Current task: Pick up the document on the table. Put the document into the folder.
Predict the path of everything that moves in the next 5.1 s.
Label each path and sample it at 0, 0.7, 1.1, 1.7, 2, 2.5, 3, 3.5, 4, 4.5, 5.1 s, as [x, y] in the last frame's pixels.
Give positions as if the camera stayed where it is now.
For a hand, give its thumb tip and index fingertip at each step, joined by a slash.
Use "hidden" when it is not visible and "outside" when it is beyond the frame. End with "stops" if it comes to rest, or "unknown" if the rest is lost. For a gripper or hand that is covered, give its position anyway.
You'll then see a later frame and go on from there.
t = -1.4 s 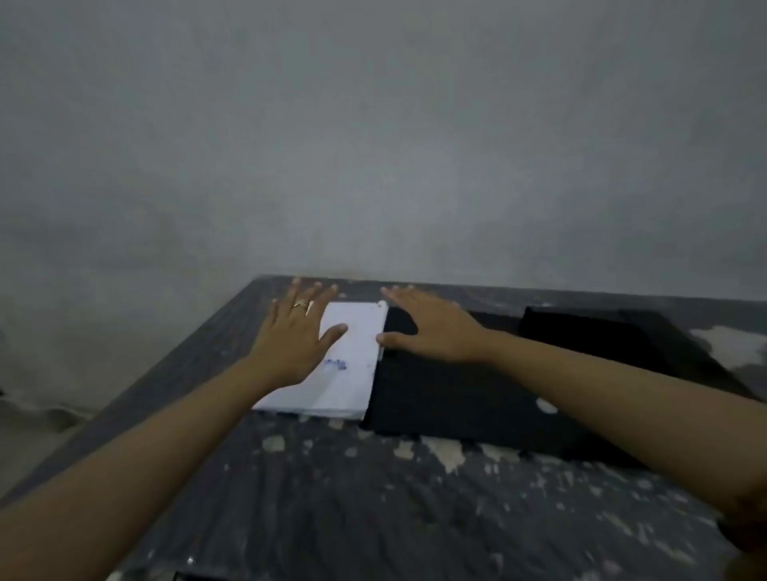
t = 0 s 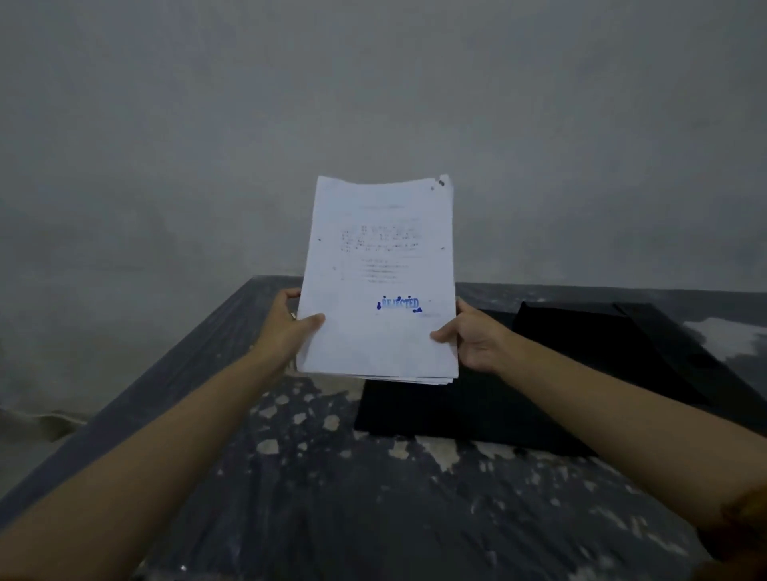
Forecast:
stack of white stamped papers: [379, 280] [475, 288] [477, 286] [469, 286] [463, 288] [453, 360] [480, 367] [481, 365] [487, 367] [517, 367] [550, 372]
left hand: [323, 313]/[304, 293] [400, 206]/[394, 201] [397, 164]/[396, 181] [432, 260]/[398, 251] [417, 335]/[402, 312] [403, 368]/[395, 361] [426, 371]/[418, 362] [426, 367]/[418, 361] [425, 369]/[421, 368] [464, 371]/[460, 370] [506, 362]/[476, 344]
right hand: [438, 344]/[427, 302] [522, 251]/[527, 238] [539, 159]/[531, 183] [510, 276]/[508, 268] [511, 322]/[502, 302] [505, 368]/[498, 366] [533, 379]/[528, 372] [529, 374]/[534, 372] [537, 378]/[557, 384] [557, 377]/[571, 382] [655, 377]/[660, 332]

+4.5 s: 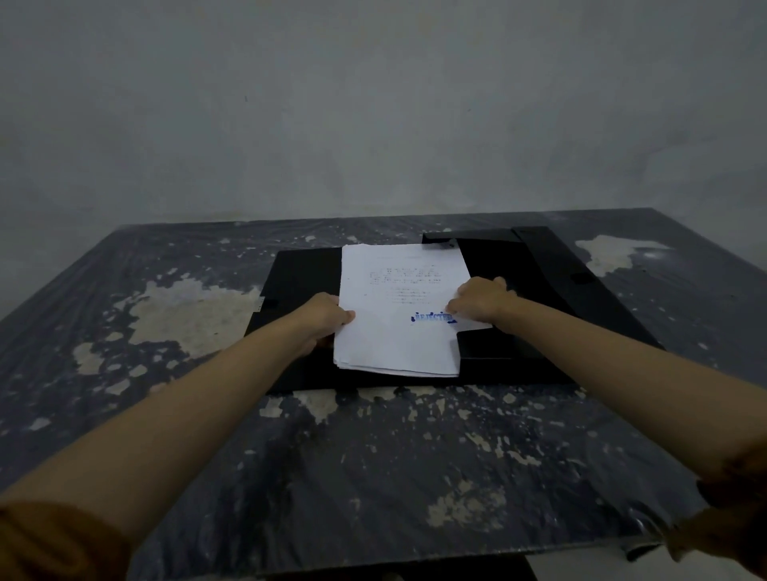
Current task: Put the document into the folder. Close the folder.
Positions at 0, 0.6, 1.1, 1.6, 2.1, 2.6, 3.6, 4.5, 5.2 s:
stack of white stamped papers: [405, 304] [438, 305] [439, 305] [451, 297] [447, 295] [454, 298] [454, 298] hidden hidden
black box file folder: [458, 305] [458, 305] [449, 307] [399, 310] [394, 312] [395, 309] [470, 290] [473, 304] [464, 299]
left hand: [352, 314]/[353, 313] [396, 300]/[370, 284] [391, 295]/[379, 276] [408, 296]/[407, 281] [379, 299]/[377, 284] [222, 334]/[218, 325] [414, 251]/[434, 230] [448, 313]/[462, 304] [396, 283]/[381, 263]
right hand: [450, 309]/[464, 312] [541, 299]/[549, 253] [544, 292]/[544, 261] [500, 296]/[505, 262] [458, 294]/[454, 267] [306, 378]/[260, 389] [454, 253]/[452, 267] [508, 337]/[497, 326] [524, 270]/[529, 283]

